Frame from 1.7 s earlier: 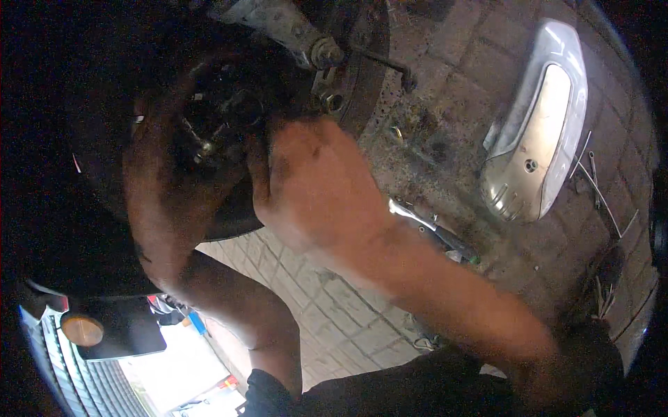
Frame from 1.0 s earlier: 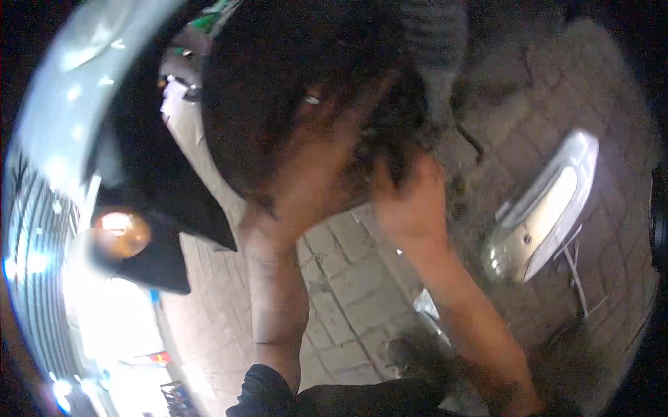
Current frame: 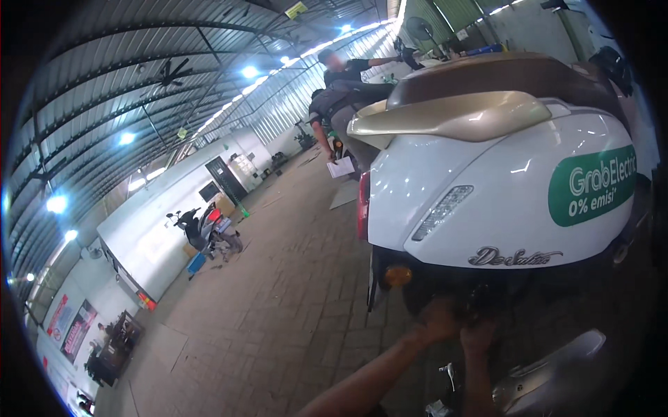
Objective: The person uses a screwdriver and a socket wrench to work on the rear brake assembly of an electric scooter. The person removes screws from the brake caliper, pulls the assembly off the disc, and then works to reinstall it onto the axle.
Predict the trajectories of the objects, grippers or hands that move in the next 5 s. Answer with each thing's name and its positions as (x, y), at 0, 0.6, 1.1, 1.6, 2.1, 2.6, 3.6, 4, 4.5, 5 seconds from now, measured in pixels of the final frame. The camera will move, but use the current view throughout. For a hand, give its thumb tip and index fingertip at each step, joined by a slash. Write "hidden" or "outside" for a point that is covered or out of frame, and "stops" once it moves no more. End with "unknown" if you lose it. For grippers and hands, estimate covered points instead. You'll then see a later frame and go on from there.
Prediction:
black brake caliper: (475, 299) (482, 294) (478, 294) (478, 291) (478, 287) (477, 286) (477, 287) (475, 288) (483, 300) (474, 326)
left hand: (471, 316)/(466, 301) (481, 297)/(475, 287) (480, 296)/(473, 284) (475, 304)/(467, 289) (481, 297)/(470, 273) (480, 295)/(470, 275) (481, 298)/(468, 275) (481, 299)/(467, 275) (490, 305)/(491, 288) (479, 339)/(476, 325)
right hand: (472, 311)/(473, 304) (469, 314)/(479, 298) (476, 303)/(482, 293) (466, 308)/(472, 300) (467, 365)/(473, 359) (462, 388)/(464, 377) (442, 391)/(444, 389) (441, 392)/(443, 389) (482, 338)/(473, 334) (492, 330)/(485, 325)

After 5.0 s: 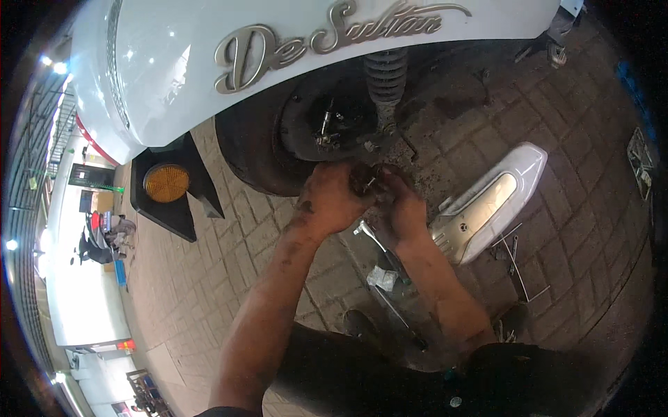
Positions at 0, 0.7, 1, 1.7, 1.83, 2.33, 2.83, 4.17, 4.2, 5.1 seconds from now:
black brake caliper: (358, 178) (351, 177) (351, 171) (310, 136) (307, 128) (313, 128) (307, 125) (321, 133) stops
small metal bolt: (369, 183) (366, 182) (363, 180) (355, 173) (358, 159) hidden hidden hidden hidden hidden
left hand: (374, 194)/(360, 176) (369, 189)/(353, 174) (371, 184)/(355, 168) (334, 139)/(316, 121) (329, 138)/(303, 112) (323, 152)/(297, 115) (310, 155)/(306, 124) (345, 144)/(310, 103) (345, 144)/(310, 102) (345, 148)/(305, 100)
right hand: (388, 174)/(376, 170) (382, 178)/(380, 172) (380, 174)/(380, 163) (360, 183)/(366, 172) (363, 176)/(376, 162) (355, 154)/(368, 129) (356, 146)/(363, 128) (358, 146)/(362, 120) (358, 146)/(361, 120) (359, 143)/(356, 123)

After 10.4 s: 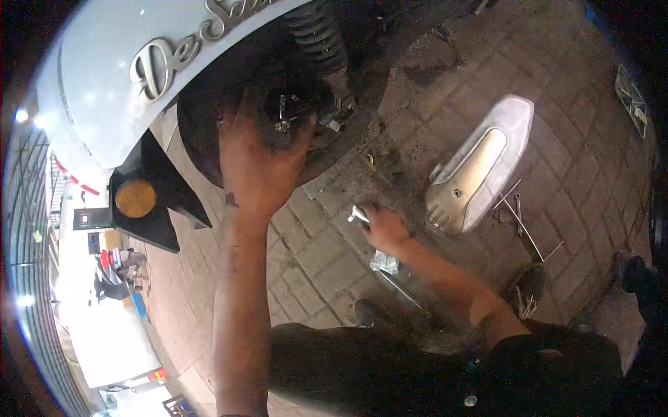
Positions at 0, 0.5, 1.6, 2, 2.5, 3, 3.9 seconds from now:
black brake caliper: (283, 115) (283, 123) (285, 120) (298, 124) (296, 128) (298, 121) (306, 113)
ratchet socket wrench with black handle: (367, 222) (372, 222) (368, 142) (356, 132) (331, 135) (343, 132) (332, 137)
left hand: (309, 120)/(277, 86) (301, 139)/(285, 107) (301, 130)/(274, 106) (307, 136)/(297, 93) (308, 135)/(298, 94) (307, 134)/(300, 93) (315, 117)/(312, 95)
right hand: (369, 223)/(365, 201) (374, 229)/(369, 213) (352, 147)/(360, 130) (338, 145)/(354, 121) (317, 152)/(324, 124) (332, 149)/(336, 132) (319, 151)/(326, 133)

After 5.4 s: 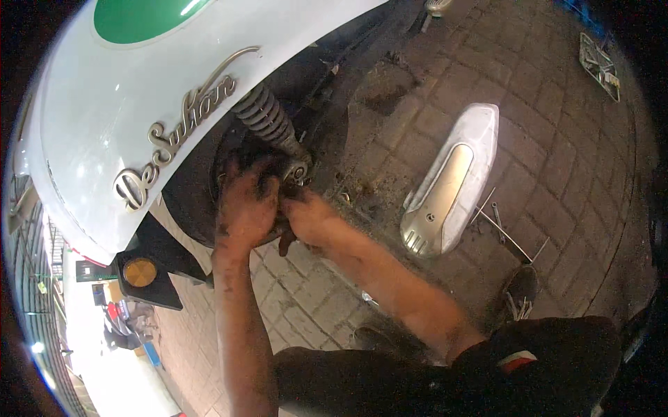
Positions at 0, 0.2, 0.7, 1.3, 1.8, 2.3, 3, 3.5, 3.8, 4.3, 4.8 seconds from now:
black brake caliper: (266, 175) (263, 175) (262, 175) (278, 173) hidden hidden hidden hidden (280, 170) (267, 171) (265, 177)
ratchet socket wrench with black handle: (289, 206) (299, 193) (290, 202) (315, 192) (321, 187) (329, 174) (341, 159) (321, 183) (310, 199) (285, 206) (303, 192)
left hand: (270, 182)/(266, 160) (269, 181)/(263, 159) (269, 180)/(265, 160) (287, 173)/(283, 160) (290, 177)/(286, 165) (302, 171)/(291, 154) (307, 166)/(292, 143) (298, 176)/(290, 161) (282, 176)/(279, 158) (269, 180)/(270, 159) (273, 181)/(273, 161)
right hand: (278, 201)/(276, 191) (301, 202)/(303, 185) (293, 204)/(300, 190) (312, 198)/(313, 179) (308, 201)/(313, 185) (314, 196)/(316, 171) (326, 189)/(333, 167) (327, 205)/(332, 181) (296, 204)/(294, 192) (284, 211)/(292, 193) (297, 206)/(300, 190)

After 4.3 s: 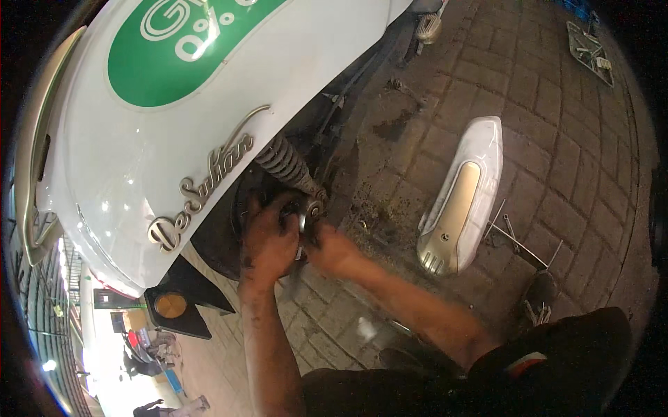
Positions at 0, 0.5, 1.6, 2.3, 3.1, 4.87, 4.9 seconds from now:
ratchet socket wrench with black handle: (305, 240) (321, 225) (317, 230) (301, 238) (299, 237) (313, 236) (318, 234)
left hand: (289, 218)/(288, 197) (292, 218)/(291, 199) (292, 215)/(291, 198) (282, 221)/(276, 205) (287, 219)/(281, 200) (291, 230)/(267, 196) (291, 229)/(266, 196)
right hand: (304, 244)/(310, 227) (316, 238)/(318, 223) (309, 242)/(314, 221) (302, 252)/(309, 230) (303, 246)/(308, 231) (317, 246)/(323, 227) (319, 243)/(326, 224)

